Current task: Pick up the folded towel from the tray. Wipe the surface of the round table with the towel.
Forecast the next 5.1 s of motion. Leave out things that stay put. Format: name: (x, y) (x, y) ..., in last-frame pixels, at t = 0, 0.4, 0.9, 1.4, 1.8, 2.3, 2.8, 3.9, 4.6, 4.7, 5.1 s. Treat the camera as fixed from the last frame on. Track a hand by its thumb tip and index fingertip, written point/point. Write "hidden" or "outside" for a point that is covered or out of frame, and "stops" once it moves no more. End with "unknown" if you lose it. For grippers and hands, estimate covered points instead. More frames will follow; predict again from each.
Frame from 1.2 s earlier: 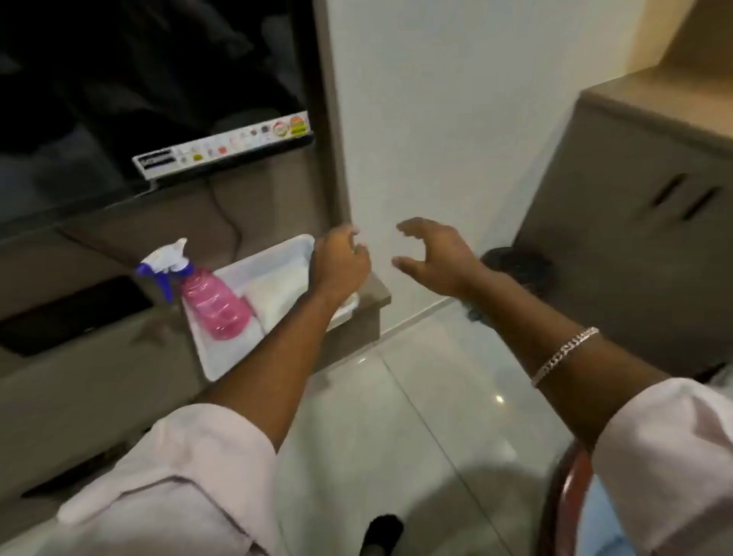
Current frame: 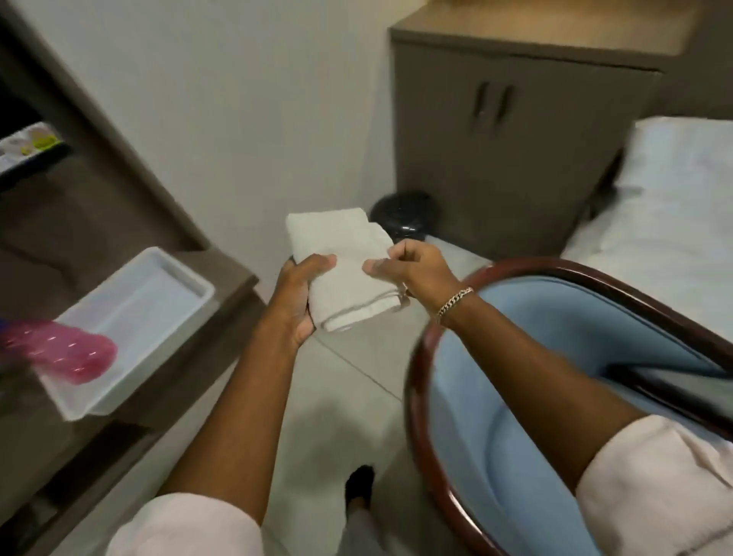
white folded towel: (344, 267) (725, 433) outside outside outside outside outside outside outside outside outside
left hand: (339, 265)/(341, 249) (700, 410)/(662, 388) outside outside outside outside outside outside outside outside outside
right hand: (364, 271)/(389, 264) (730, 446)/outside outside outside outside outside outside outside outside outside outside

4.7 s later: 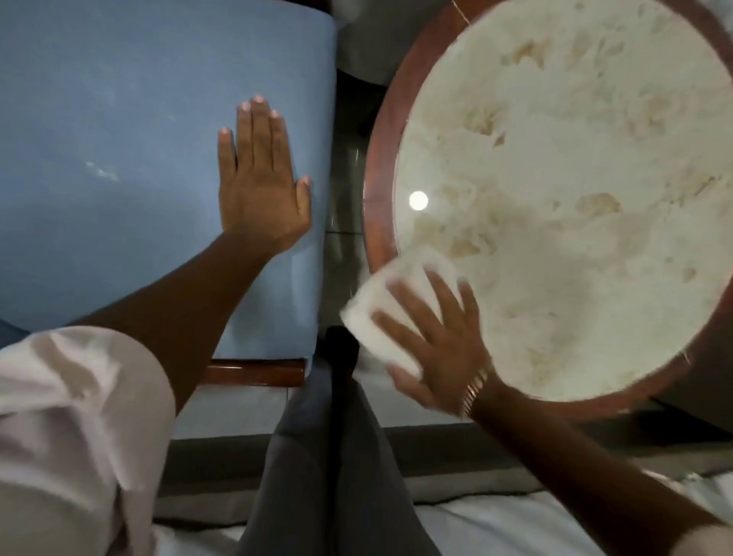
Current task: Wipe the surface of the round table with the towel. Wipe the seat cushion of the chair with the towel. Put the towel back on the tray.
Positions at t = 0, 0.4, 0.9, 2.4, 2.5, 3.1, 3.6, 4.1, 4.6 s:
white folded towel: (402, 312) (403, 284) (244, 242) (258, 232) (246, 156) outside outside outside hidden
left hand: (307, 175)/(270, 111) (310, 193)/(276, 131) (25, 163)/outside (9, 158)/outside (8, 160)/outside unknown
right hand: (389, 355)/(381, 300) (370, 307)/(383, 245) (208, 240)/(247, 192) (233, 220)/(301, 209) (197, 123)/(275, 109) outside outside outside unknown

